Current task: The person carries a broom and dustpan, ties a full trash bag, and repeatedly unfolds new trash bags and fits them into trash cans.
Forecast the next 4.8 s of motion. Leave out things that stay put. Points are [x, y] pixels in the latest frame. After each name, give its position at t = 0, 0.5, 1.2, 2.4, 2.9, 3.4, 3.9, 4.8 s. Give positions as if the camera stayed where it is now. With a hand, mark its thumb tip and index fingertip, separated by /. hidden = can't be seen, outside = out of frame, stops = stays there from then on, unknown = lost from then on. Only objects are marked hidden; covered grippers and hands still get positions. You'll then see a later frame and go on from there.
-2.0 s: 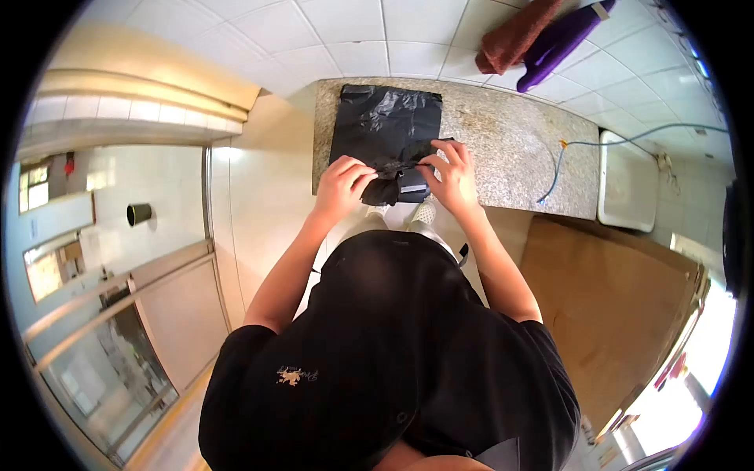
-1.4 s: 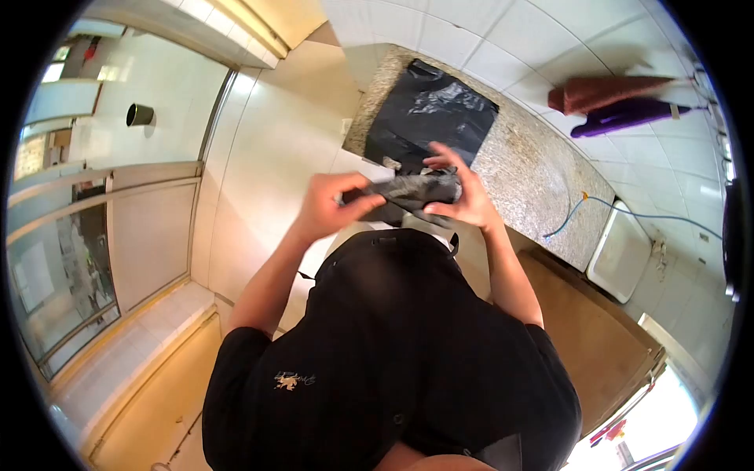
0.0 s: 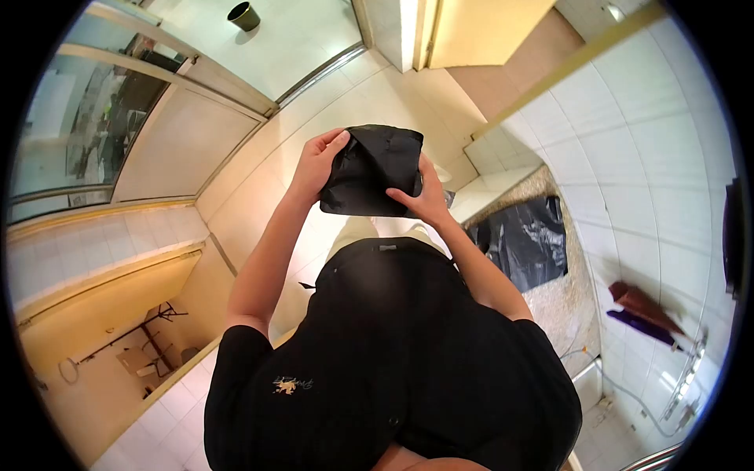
black plastic trash bag: [372, 171] [290, 74] outside outside outside outside stops
left hand: [345, 133]/[357, 137] [228, 64]/[238, 66] [208, 8]/[215, 5] outside outside outside outside outside
right hand: [393, 185]/[413, 150] [348, 10]/[329, 15] outside outside outside outside outside outside

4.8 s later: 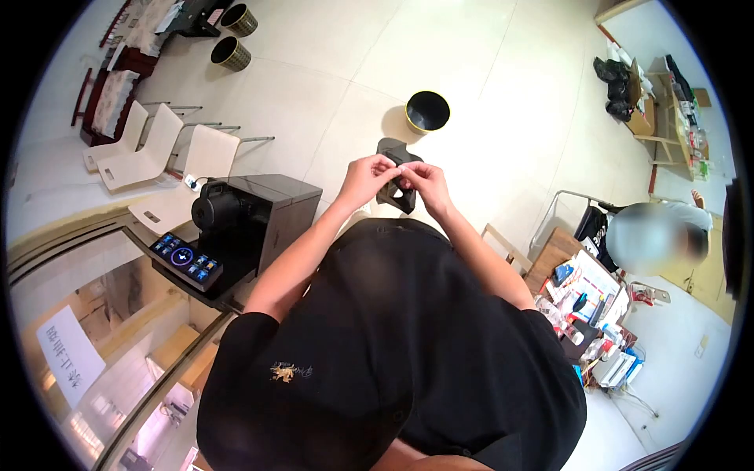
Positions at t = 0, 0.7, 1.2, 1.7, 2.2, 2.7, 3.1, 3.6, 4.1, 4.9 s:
black plastic trash bag: [397, 188] [387, 155] [399, 170] [393, 175] [390, 172] [399, 161] [396, 168] [328, 57] [296, 54] outside
left hand: [394, 170]/[392, 170] [349, 145]/[355, 147] [382, 168]/[383, 164] [342, 151]/[351, 152] [327, 145]/[338, 164] [386, 193]/[393, 179] [344, 174]/[344, 167] [263, 53]/[267, 46] [280, 97]/[281, 101] outside
right hand: [403, 170]/[399, 172] [424, 169]/[420, 172] [428, 160]/[418, 161] [445, 185]/[442, 173] [446, 184]/[452, 172] [437, 164]/[431, 148] [451, 166]/[441, 150] [378, 29]/[368, 21] [339, 61]/[335, 62] outside

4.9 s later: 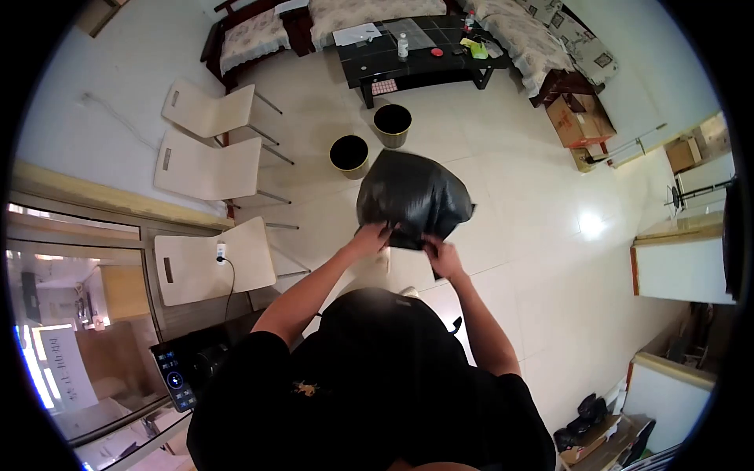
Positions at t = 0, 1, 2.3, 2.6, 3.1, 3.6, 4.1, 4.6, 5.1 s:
black plastic trash bag: [412, 198] [274, 19] [478, 275] [541, 335] [515, 358] [459, 411] [429, 393] [404, 396] [416, 403]
left hand: [391, 232]/[395, 231] [285, 69]/[278, 70] [529, 329]/[525, 329] [527, 374]/[520, 371] [515, 350]/[510, 342] [493, 423]/[491, 416] [467, 403]/[460, 406] [436, 388]/[436, 385] [413, 400]/[415, 402]
right hand: [427, 246]/[424, 235] [340, 52]/[327, 47] [546, 251]/[551, 261] [588, 284]/[592, 288] [511, 373]/[514, 385] [397, 409]/[396, 421] [370, 386]/[373, 389] [366, 405]/[364, 405] [409, 400]/[408, 408]

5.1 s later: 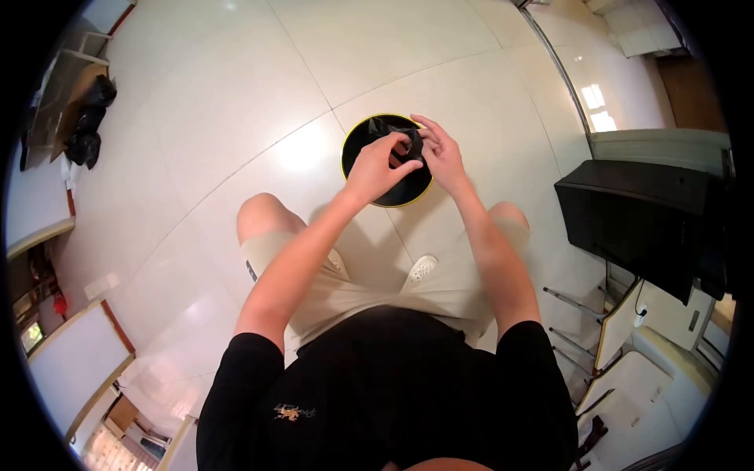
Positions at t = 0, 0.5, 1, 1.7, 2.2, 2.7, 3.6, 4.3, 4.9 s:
black plastic trash bag: [401, 144] [396, 156] [403, 159] [389, 139] [387, 153] [387, 162] [377, 183] [366, 200] [368, 195]
ribbed trash can with yellow rim: [389, 161] [389, 161] [389, 161] [389, 161] [389, 161] [389, 161] [374, 181] [364, 199] [364, 194]
left hand: [416, 160]/[407, 150] [397, 164]/[394, 163] [391, 172]/[383, 167] [325, 128]/[337, 115] [341, 147]/[339, 164] [343, 202]/[339, 196] [379, 178]/[377, 179] [373, 185]/[371, 186] [383, 180]/[384, 182]
right hand: [418, 145]/[416, 118] [411, 160]/[410, 139] [434, 152]/[434, 135] [464, 135]/[456, 123] [437, 158]/[439, 154] [432, 208]/[429, 196] [409, 158]/[412, 150] [407, 170]/[408, 162] [406, 166]/[407, 158]

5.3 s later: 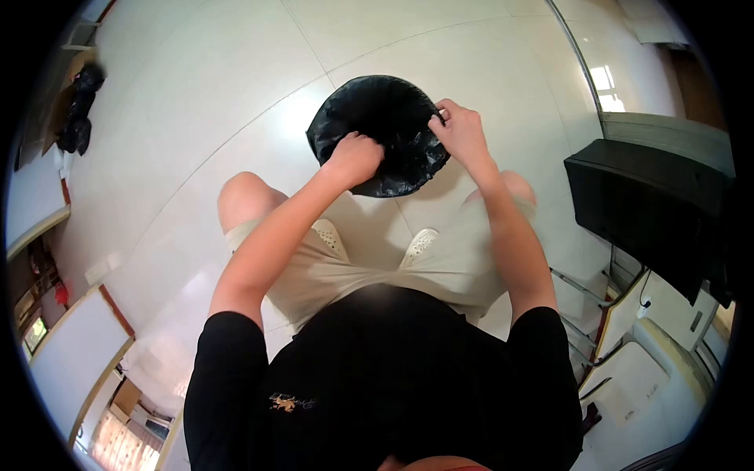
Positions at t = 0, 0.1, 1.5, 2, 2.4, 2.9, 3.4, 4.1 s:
black plastic trash bag: [382, 135] [404, 116] [552, 154] [560, 149] [561, 149] [554, 149] [448, 98] [387, 156]
ribbed trash can with yellow rim: [379, 138] [405, 118] [537, 150] [538, 146] [539, 146] [534, 145] [448, 100] [386, 157]
left hand: [379, 158]/[373, 158] [395, 156]/[393, 144] [387, 145]/[385, 135] [386, 143]/[384, 133] [384, 145]/[382, 134] [384, 146]/[382, 136] [389, 132]/[388, 125] [381, 138]/[378, 131]
right hand: [436, 118]/[439, 110] [463, 109]/[466, 104] [571, 180]/[575, 185] [526, 128]/[533, 132] [521, 123]/[524, 124] [522, 128]/[527, 131] [442, 144]/[434, 135] [386, 203]/[383, 199]

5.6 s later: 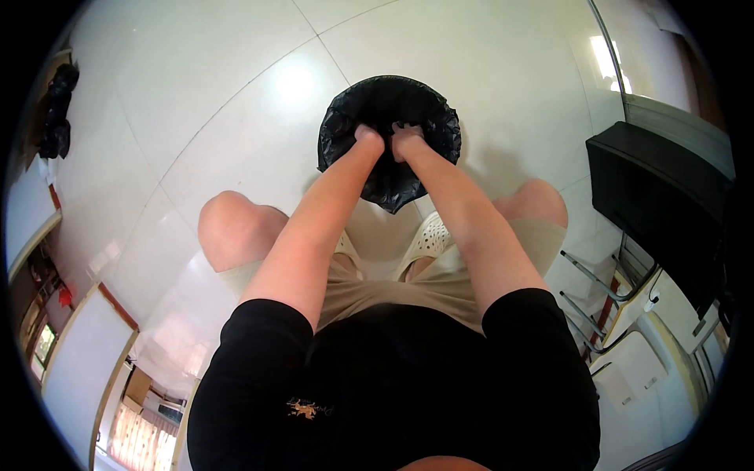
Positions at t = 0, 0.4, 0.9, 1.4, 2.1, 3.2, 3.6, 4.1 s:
black plastic trash bag: [389, 141] [389, 142] [389, 143] [393, 142] [392, 145] [597, 160] stops
ribbed trash can with yellow rim: [389, 144] [389, 144] [389, 144] [390, 143] [388, 144] [578, 150] stops
left hand: [379, 136]/[373, 128] [380, 141]/[370, 132] [379, 141]/[375, 129] [398, 185]/[385, 182] [387, 233]/[379, 228] [410, 196]/[412, 171] [411, 205]/[411, 188] unknown
right hand: [402, 156]/[394, 139] [391, 144]/[384, 134] [401, 159]/[403, 152] [417, 202]/[418, 197] [449, 118]/[451, 108] [595, 195]/[589, 201] [602, 220]/[593, 222] [665, 398]/[646, 407]

